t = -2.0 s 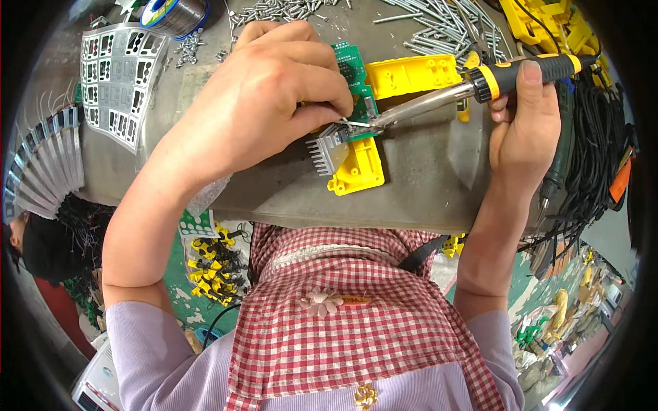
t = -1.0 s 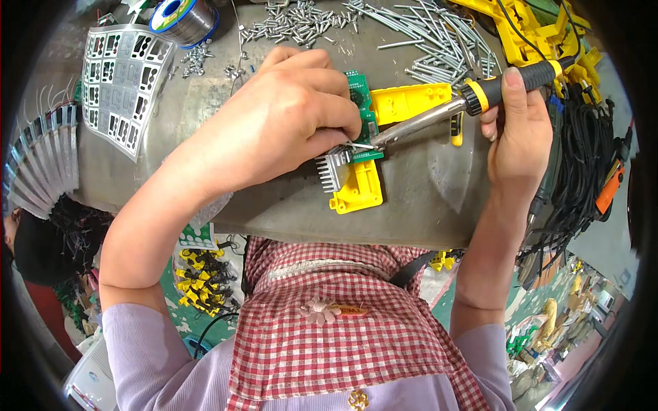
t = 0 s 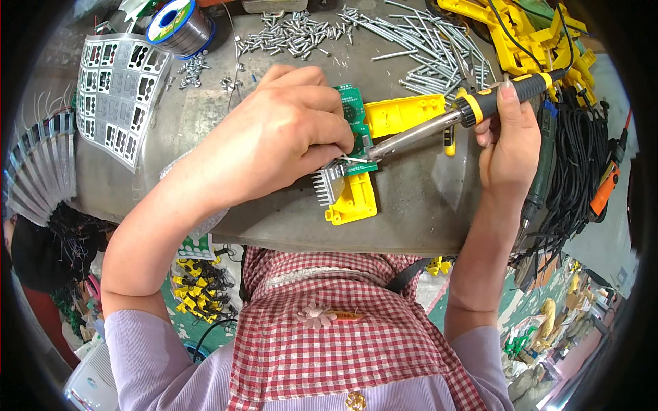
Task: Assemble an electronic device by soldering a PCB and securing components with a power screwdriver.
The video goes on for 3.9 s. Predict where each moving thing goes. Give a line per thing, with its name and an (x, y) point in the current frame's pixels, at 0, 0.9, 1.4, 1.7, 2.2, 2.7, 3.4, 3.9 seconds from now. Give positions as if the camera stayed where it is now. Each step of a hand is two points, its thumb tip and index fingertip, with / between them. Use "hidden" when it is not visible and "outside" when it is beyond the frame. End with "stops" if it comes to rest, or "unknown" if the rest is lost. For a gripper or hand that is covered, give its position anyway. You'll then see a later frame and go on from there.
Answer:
left hand: (329, 153)/(338, 143) (309, 143)/(327, 128) (268, 112)/(288, 94) (321, 112)/(332, 102) (332, 123)/(340, 113) (331, 121)/(341, 113) (333, 140)/(343, 133) (337, 145)/(346, 138)

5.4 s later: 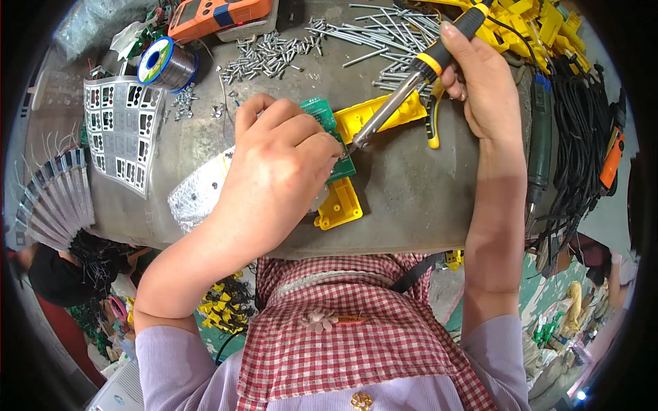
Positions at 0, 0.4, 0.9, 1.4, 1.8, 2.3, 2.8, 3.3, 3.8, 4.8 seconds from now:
yellow and black soldering iron: (429, 65) (448, 52) outside outside stops
green circuit board with heatsink: hidden (333, 137) (331, 150) (319, 140) (322, 146) (327, 140) (316, 147) (327, 144) (328, 143) (332, 146)
coiled black power cord: hidden hidden hidden hidden (601, 160) hidden hidden hidden hidden (515, 17)
right hand: (449, 29)/(445, 53) (464, 18)/(459, 43) outside (388, 109)/(398, 101) (583, 157)/(590, 159) (614, 163)/(614, 165) unknown

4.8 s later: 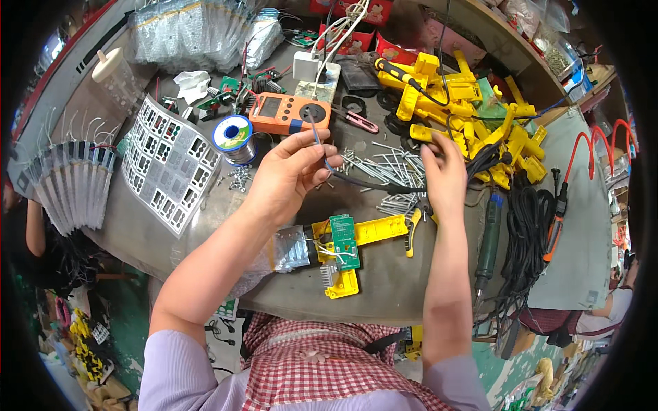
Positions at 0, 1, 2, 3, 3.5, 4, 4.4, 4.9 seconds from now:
yellow and black soldering iron: (389, 68) (429, 204) (419, 227) (417, 226) (419, 227) (418, 231) stops
coiled black power cord: (475, 166) (451, 195) (430, 199) stops
left hand: (319, 143)/(325, 135) (316, 167)/(326, 170) (323, 232)/(330, 224) (326, 242)/(335, 234) unknown
right hand: (420, 151)/(445, 128) (453, 188)/(438, 191) (453, 210)/(441, 210) (448, 210)/(438, 208) (452, 209)/(441, 207) (450, 218)/(442, 211) (449, 219)/(441, 212) (455, 219)/(447, 213)

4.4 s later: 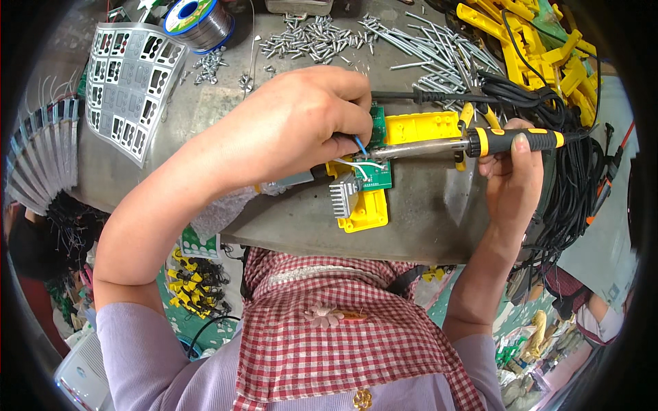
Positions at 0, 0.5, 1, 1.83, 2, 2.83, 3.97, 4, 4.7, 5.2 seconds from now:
yellow and black soldering iron: (477, 143) (483, 145) (496, 142) (487, 139) (488, 140) (488, 140) (489, 141) (490, 141) (491, 144) (507, 141)
green circuit board with heatsink: (373, 150) (373, 150) (373, 150) (373, 150) (373, 150) (373, 150) (375, 163) (374, 163) (376, 170) (378, 162)
coiled black power cord: (510, 95) (511, 94) (516, 95) (518, 97) (520, 98) (523, 102) (524, 100) (524, 99) (526, 97) (532, 96)
left hand: (340, 147)/(353, 137) (337, 146)/(352, 137) (338, 147)/(351, 137) (332, 148)/(351, 135) (331, 143)/(350, 131) (355, 129)/(370, 120) (358, 149)/(371, 139) (357, 149)/(371, 139) (361, 149)/(374, 141) (363, 146)/(374, 137)

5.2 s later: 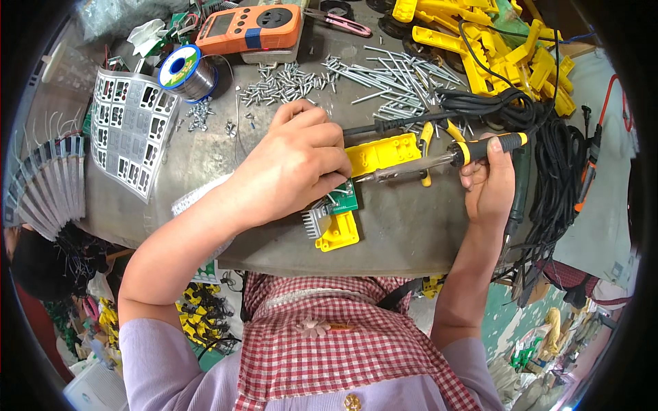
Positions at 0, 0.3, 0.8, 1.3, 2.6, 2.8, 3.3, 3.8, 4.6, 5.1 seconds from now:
yellow and black soldering iron: (461, 154) (500, 89) outside outside stops
green circuit board with heatsink: (342, 192) (343, 198) (343, 198) (341, 200) (335, 177) (336, 177) (327, 187) (324, 209) (331, 229) (330, 227)
yellow housing with metal nozzle: (353, 173) (353, 173) (353, 173) (353, 173) (353, 173) (353, 173) (345, 186) (341, 198) (337, 213) (329, 215)
coiled black power cord: (479, 106) (479, 114) (506, 109) (479, 113) (496, 115) stops
left hand: (332, 180)/(340, 171) (336, 186)/(339, 178) (339, 189)/(344, 180) (335, 188)/(340, 181) (237, 164)/(230, 140) (278, 166)/(292, 131) (299, 162)/(296, 166) (302, 174)/(298, 159) (300, 237)/(317, 208) (299, 237)/(317, 210)
right hand: (494, 138)/(480, 136) (535, 105)/(521, 97) outside (469, 117)/(475, 111) (321, 249)/(315, 205) (324, 249)/(317, 207) (325, 272)/(319, 217) (321, 284)/(320, 236) (340, 291)/(344, 248) (348, 288)/(336, 247)

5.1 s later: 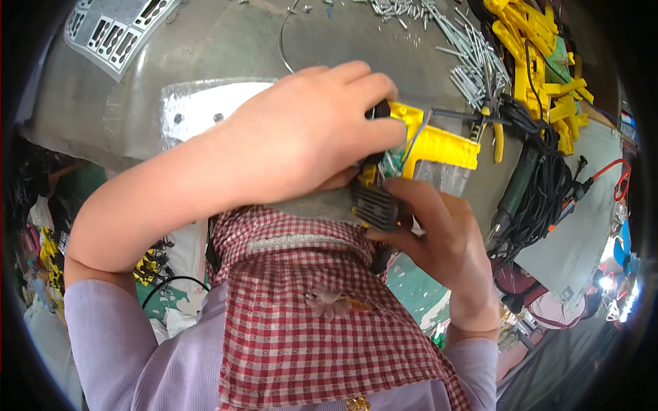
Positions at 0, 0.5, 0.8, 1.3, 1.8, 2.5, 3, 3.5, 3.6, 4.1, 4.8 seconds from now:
yellow housing with metal nozzle: (405, 148) (414, 165) (413, 161) (406, 156) (409, 155) stops
dark green power screwdriver: (518, 185) (518, 185) (518, 185) (518, 185) (519, 179) (570, 216) (562, 244) (553, 264) (553, 264) (552, 270) (555, 250)
small silver screw: hidden hidden hidden hidden hidden hidden (369, 242) (376, 241) (376, 244) (401, 264) (434, 197)
left hand: (337, 164)/(387, 138) (342, 165)/(400, 119) (339, 162)/(383, 128) (294, 19)/(308, 7) (270, 13)/(290, 4) (377, 141)/(394, 134) (360, 240)/(363, 226) (370, 243)/(377, 230) (371, 251)/(380, 236) (370, 256)/(390, 218) (340, 172)/(400, 129)
right hand: (377, 237)/(387, 187) (283, 272)/(280, 255) (407, 176)/(413, 151) (406, 175)/(406, 147) (502, 197)/(520, 191) (560, 215)/(569, 216) (572, 269)/(578, 190) (571, 297)/(589, 182) (569, 299)/(588, 185) (567, 312)/(595, 196) (550, 256)/(537, 186)

